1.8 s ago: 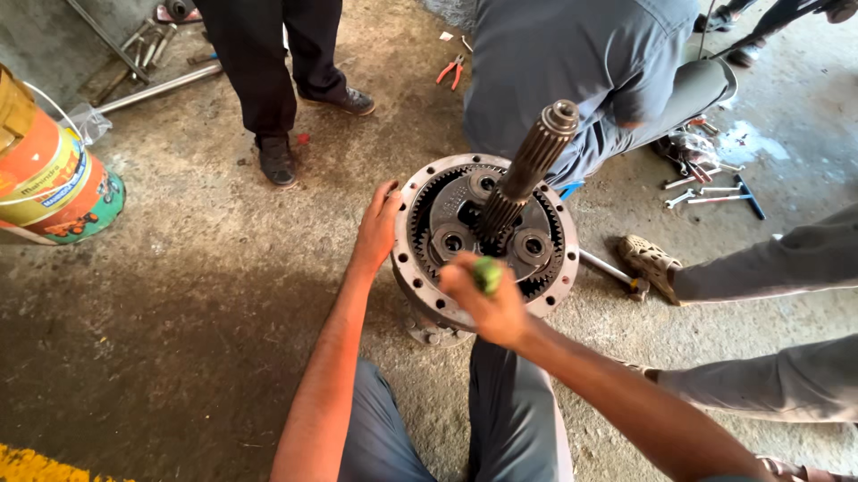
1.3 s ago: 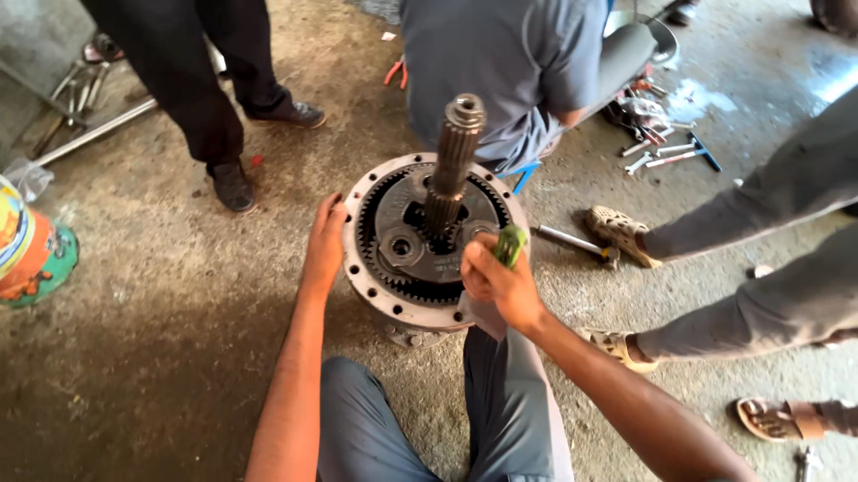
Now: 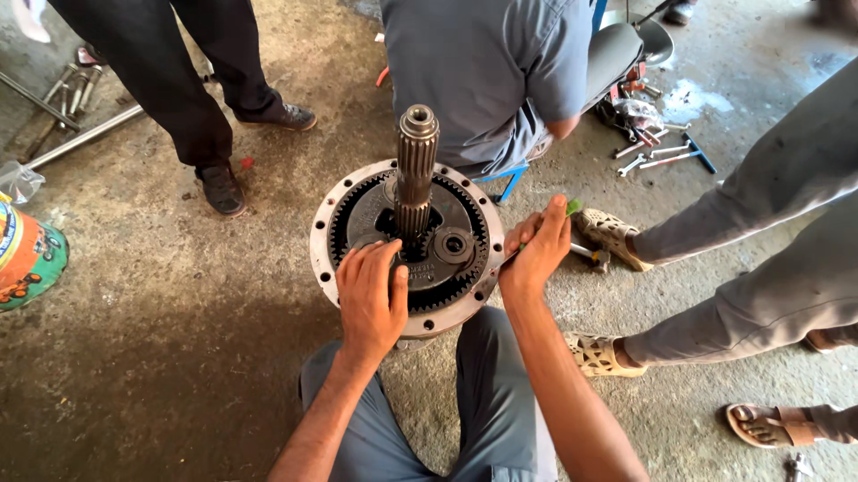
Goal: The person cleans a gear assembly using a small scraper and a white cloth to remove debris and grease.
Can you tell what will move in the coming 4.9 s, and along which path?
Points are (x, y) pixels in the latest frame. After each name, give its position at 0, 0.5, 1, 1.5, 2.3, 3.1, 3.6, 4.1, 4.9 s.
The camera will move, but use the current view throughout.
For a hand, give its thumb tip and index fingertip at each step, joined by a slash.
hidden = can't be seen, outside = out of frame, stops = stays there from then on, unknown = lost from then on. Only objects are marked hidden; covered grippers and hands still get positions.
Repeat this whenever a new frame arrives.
green-handled metal scraper: (517, 256) (516, 258) (495, 262) (524, 252) (527, 252) (495, 271) (510, 283) (495, 289) (498, 295)
left hand: (403, 266)/(397, 242) (401, 256)/(396, 234) (398, 256)/(397, 236) (397, 253)/(393, 233) (395, 251)/(391, 231) (392, 252)/(386, 231) (390, 248)/(387, 226) (377, 248)/(377, 226) (390, 221)/(379, 191)
right hand: (563, 201)/(545, 221) (559, 208)/(539, 233) (547, 208)/(528, 231) (545, 196)/(543, 199) (545, 213)/(551, 202) (517, 234)/(522, 222) (512, 261)/(511, 256) (516, 261)/(514, 262) (511, 267)/(510, 267)

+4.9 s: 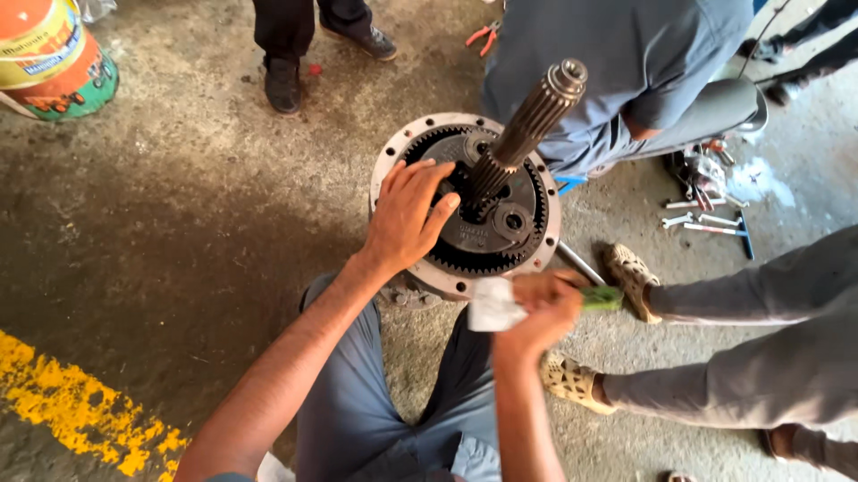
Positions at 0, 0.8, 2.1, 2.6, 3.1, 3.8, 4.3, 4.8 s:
green-handled metal scraper: (534, 301) (514, 295) (504, 336) (498, 332) (518, 362) (478, 339) (479, 331) (465, 324)
left hand: (451, 196)/(446, 163) (454, 200)/(449, 167) (444, 208)/(447, 186) (446, 208)/(445, 186) (452, 284)/(454, 298) (461, 324)/(474, 364) (457, 321)/(472, 360) (454, 311)/(471, 356)
right hand: (555, 278)/(554, 278) (534, 281)/(542, 265) (480, 338)/(461, 317) (489, 333)/(461, 316) (489, 369)/(474, 349) (503, 358)/(482, 316) (492, 356)/(476, 313) (496, 348)/(482, 306)

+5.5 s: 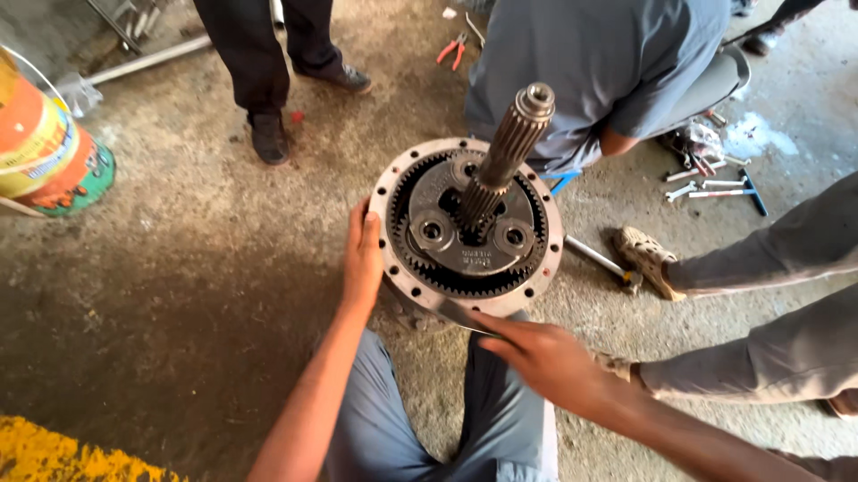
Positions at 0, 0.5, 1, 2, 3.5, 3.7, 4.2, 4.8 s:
green-handled metal scraper: (480, 325) (467, 301) (598, 289) (578, 318) (592, 276) (590, 295) (582, 307) (583, 287)
left hand: (369, 214)/(366, 196) (388, 211)/(383, 192) (453, 215)/(441, 178) (560, 226)/(529, 181) (549, 230)/(572, 197) stops
right hand: (481, 341)/(470, 306) (461, 318)/(461, 295) (604, 317)/(615, 272) (590, 313)/(583, 286) (609, 283)/(583, 265) (607, 279)/(587, 262) (600, 297)/(581, 282) (591, 279)/(572, 259)

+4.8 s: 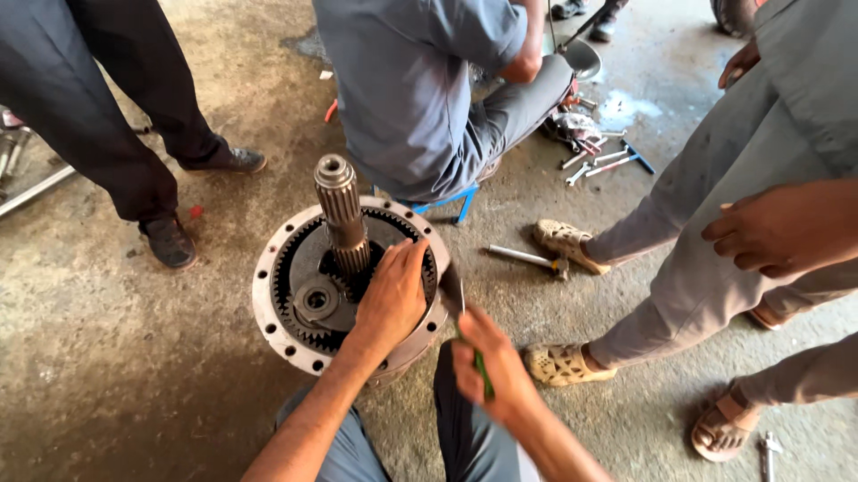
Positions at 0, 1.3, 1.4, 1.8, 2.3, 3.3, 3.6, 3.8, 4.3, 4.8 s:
green-handled metal scraper: (464, 321) (480, 309) (480, 328) (467, 327) (452, 327) (460, 303) (443, 287) (467, 331) (468, 310) (442, 260)
left hand: (416, 274)/(423, 238) (421, 266)/(427, 229) (425, 266)/(429, 227) (414, 293)/(417, 242) (396, 304)/(397, 252) (415, 315)/(407, 264) (414, 313)/(403, 261) (410, 313)/(401, 260) (413, 313)/(403, 261) (420, 320)/(406, 264)
right hand: (462, 314)/(452, 294) (487, 306)/(472, 306) (490, 313)/(473, 308) (474, 333)/(472, 324) (459, 343)/(458, 335) (473, 322)/(471, 330) (460, 312)/(461, 316) (461, 323)/(462, 329) (476, 301)/(470, 315) (466, 270)/(460, 296)

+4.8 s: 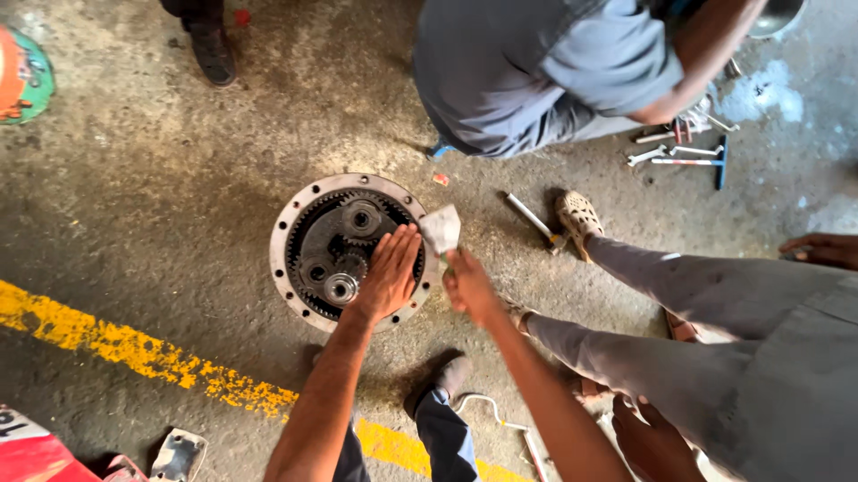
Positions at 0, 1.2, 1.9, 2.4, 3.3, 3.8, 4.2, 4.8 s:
green-handled metal scraper: (444, 246) (442, 205) (446, 206) (435, 196) (453, 190) (464, 207) (443, 199) (468, 201)
left hand: (411, 274)/(416, 236) (425, 277)/(424, 249) (440, 286)/(438, 254) (394, 220)/(372, 203) (393, 211)/(375, 200) (394, 212)/(375, 201) (397, 215)/(376, 204) (391, 222)/(366, 207)
right hand: (456, 267)/(445, 277) (465, 218)/(475, 227) (462, 217)/(478, 225) (461, 201)/(476, 204) (469, 196)/(488, 205) (475, 217)/(476, 202) (464, 212)/(463, 199) (473, 205)/(478, 196)

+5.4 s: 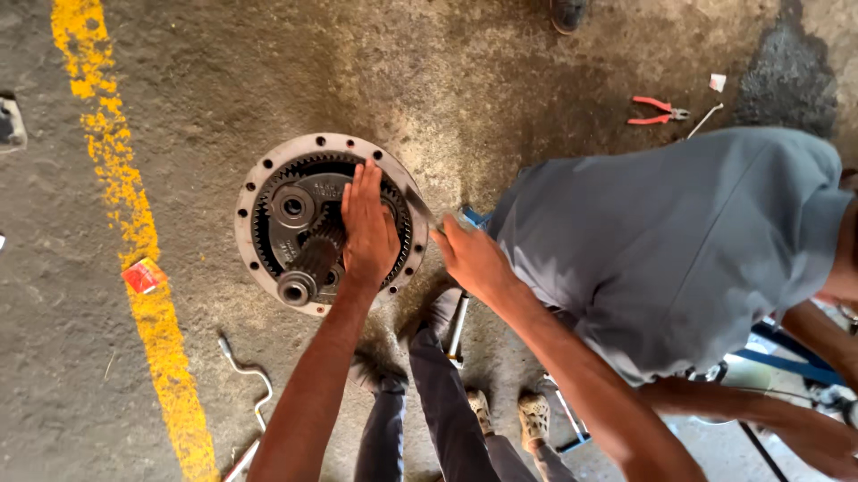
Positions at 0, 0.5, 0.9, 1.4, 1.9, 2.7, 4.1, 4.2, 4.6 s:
green-handled metal scraper: (432, 221) (435, 209) (445, 213) (433, 199) (458, 221) (439, 179) (375, 179) hidden hidden
planetary gear assembly with splined shaft: (331, 225) (331, 225) (331, 225) (331, 225) (331, 225) (331, 225) (316, 237) (314, 240) (323, 248)
left hand: (380, 206)/(377, 169) (386, 211)/(378, 175) (388, 208)/(381, 174) (390, 211)/(382, 176) (391, 210)/(386, 177) (394, 208)/(386, 172) (266, 180)/(273, 184) stops
right hand: (440, 242)/(449, 236) (437, 213)/(448, 207) (445, 220)/(455, 211) (442, 214)/(453, 210) (447, 219)/(458, 232) (433, 183)/(450, 193) (387, 183)/(403, 176) (388, 186)/(401, 176) (375, 192)/(368, 177)

